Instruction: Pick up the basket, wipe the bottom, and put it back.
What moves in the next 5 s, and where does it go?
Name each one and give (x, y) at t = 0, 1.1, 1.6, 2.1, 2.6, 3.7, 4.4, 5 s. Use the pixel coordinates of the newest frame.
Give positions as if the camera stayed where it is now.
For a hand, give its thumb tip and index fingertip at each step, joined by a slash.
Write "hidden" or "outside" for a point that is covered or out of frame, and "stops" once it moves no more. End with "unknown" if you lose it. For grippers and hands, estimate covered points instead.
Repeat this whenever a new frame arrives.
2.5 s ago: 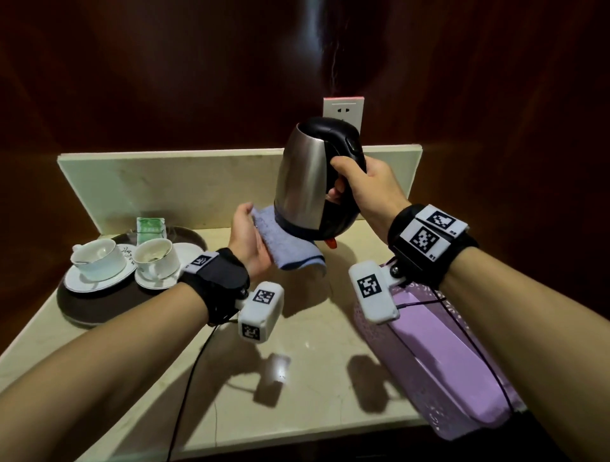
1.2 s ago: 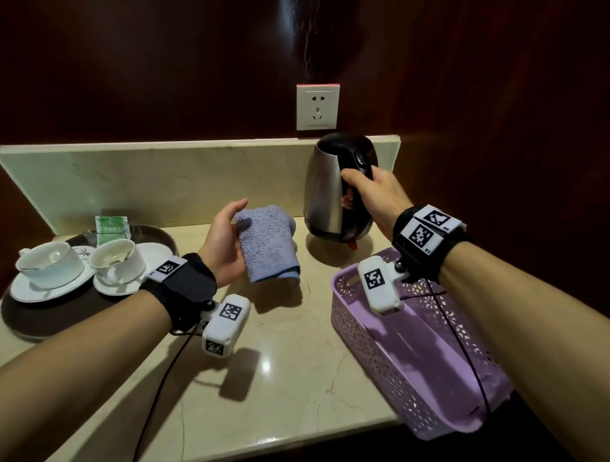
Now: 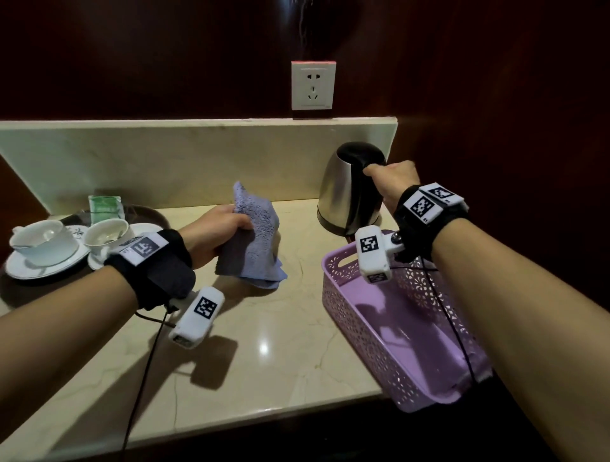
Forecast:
blue towel: (253, 238) (277, 350) (307, 349) (356, 282) (358, 269) (374, 268) (407, 297) (360, 341)
purple perforated plastic basket: (405, 324) (402, 310) (384, 261) (389, 221) (395, 225) (478, 359) (532, 447) (478, 404)
left hand: (250, 226)/(261, 225) (263, 399)/(298, 361) (315, 408)/(343, 372) (379, 340)/(391, 296) (378, 325)/(398, 279) (382, 293)/(391, 274) (429, 356)/(434, 329) (363, 393)/(389, 351)
right hand: (360, 173)/(375, 177) (355, 318)/(361, 324) (355, 285)/(348, 289) (368, 227)/(369, 225) (375, 213)/(375, 205) (462, 331)/(463, 328) (529, 422)/(521, 411) (470, 381)/(471, 377)

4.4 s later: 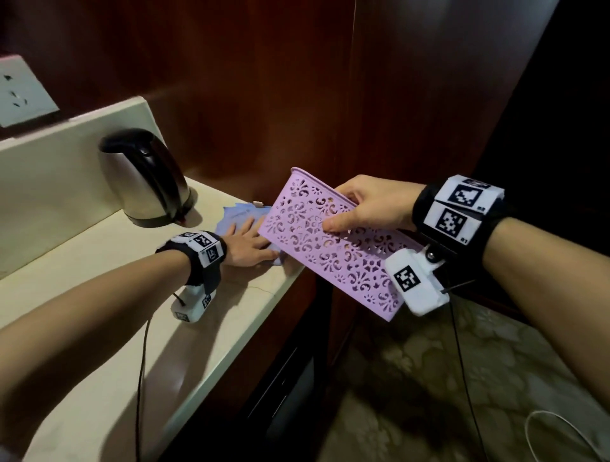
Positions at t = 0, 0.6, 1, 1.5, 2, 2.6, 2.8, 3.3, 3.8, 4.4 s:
blue towel: (246, 229) (233, 279) (223, 239) (221, 210) (230, 264) (209, 320) (181, 346) (90, 429) outside outside
purple perforated plastic basket: (338, 243) (308, 247) (316, 254) (312, 244) (293, 235) (241, 249) (214, 270) (87, 353) outside outside
left hand: (283, 252)/(279, 237) (256, 306)/(259, 271) (248, 262)/(248, 236) (246, 232)/(238, 210) (263, 304)/(265, 252) (236, 362)/(242, 309) (209, 388)/(218, 334) outside/(139, 395) outside outside
right hand: (321, 227)/(319, 227) (287, 231)/(290, 231) (293, 241)/(298, 239) (292, 231)/(295, 230) (274, 219)/(275, 222) (214, 240)/(219, 238) (179, 262)/(189, 260) (26, 359)/(53, 340) outside outside

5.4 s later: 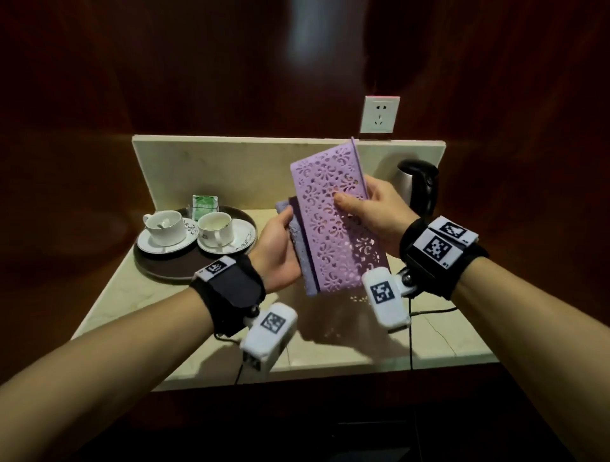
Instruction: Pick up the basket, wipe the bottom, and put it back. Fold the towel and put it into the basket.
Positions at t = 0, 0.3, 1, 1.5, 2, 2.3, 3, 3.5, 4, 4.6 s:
blue towel: (299, 246) (279, 200) (323, 242) (313, 226) (327, 211) (331, 239) (324, 287) (258, 273) (282, 243) (292, 217)
purple perforated plastic basket: (338, 217) (336, 222) (359, 196) (357, 211) (377, 209) (376, 207) (440, 256) (452, 271) stops
left hand: (302, 203)/(332, 208) (269, 170)/(309, 176) (324, 199)/(355, 204) (308, 183)/(340, 183) (315, 171)/(351, 176) (322, 196)/(354, 206) (328, 260)/(333, 258) (256, 252)/(257, 244) (285, 233)/(295, 226) (284, 210)/(285, 203)
right hand: (337, 197)/(335, 187) (330, 204)/(326, 190) (364, 178)/(361, 166) (359, 196)/(352, 182) (379, 192)/(373, 180) (379, 189)/(375, 178) (425, 258)/(424, 256) (409, 278)/(411, 272) (293, 261)/(306, 226) (303, 230)/(302, 220)

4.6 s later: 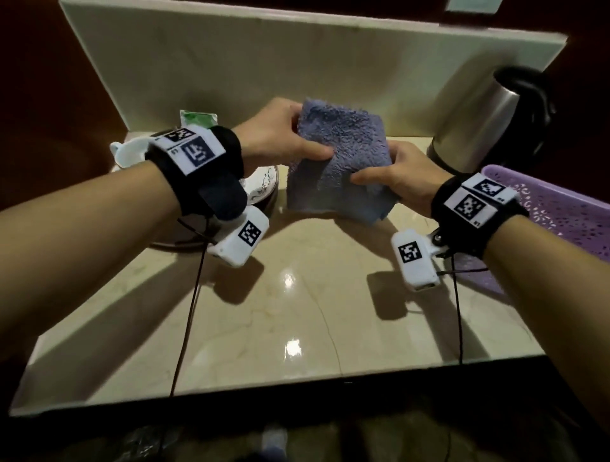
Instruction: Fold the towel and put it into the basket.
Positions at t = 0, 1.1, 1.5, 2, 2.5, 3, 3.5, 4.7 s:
blue towel: (340, 162) (350, 251) (352, 273) (372, 292) (373, 335) (195, 338) (130, 349) (352, 228)
left hand: (330, 152)/(330, 138) (325, 222)/(328, 232) (329, 243)/(319, 211) (363, 319)/(359, 263) (367, 368)/(357, 298) (188, 384)/(181, 301) (135, 374)/(118, 310) (327, 226)/(304, 192)
right hand: (353, 182)/(351, 164) (358, 240)/(358, 238) (369, 252)/(374, 197) (397, 313)/(368, 264) (393, 344)/(365, 301) (218, 346)/(194, 306) (160, 357)/(134, 321) (364, 222)/(345, 210)

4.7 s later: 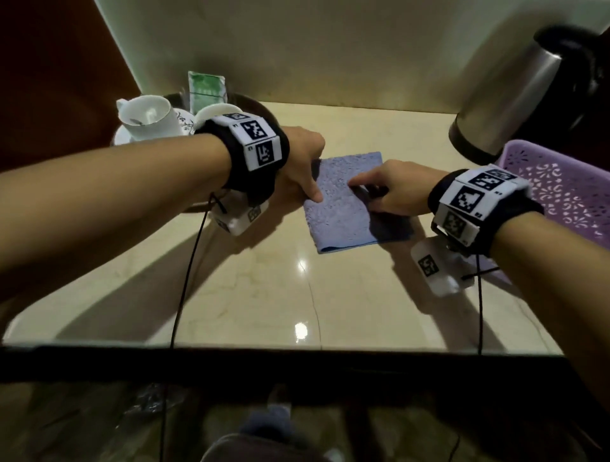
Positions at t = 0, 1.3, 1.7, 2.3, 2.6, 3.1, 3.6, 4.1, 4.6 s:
blue towel: (353, 202) (437, 90) (546, 99) outside outside (602, 300) (588, 287) (586, 308) (588, 278)
purple perforated plastic basket: (558, 205) (558, 205) (558, 205) (558, 205) (558, 205) (558, 205) (586, 244) outside outside
left hand: (326, 198)/(307, 162) (448, 45)/(458, 16) (545, 67)/(537, 76) outside/(601, 166) outside outside (564, 266)/(579, 251) (552, 265)/(544, 244) (574, 233)/(577, 220)
right hand: (366, 196)/(347, 183) (481, 59)/(498, 43) outside outside outside outside outside outside (586, 287)/outside

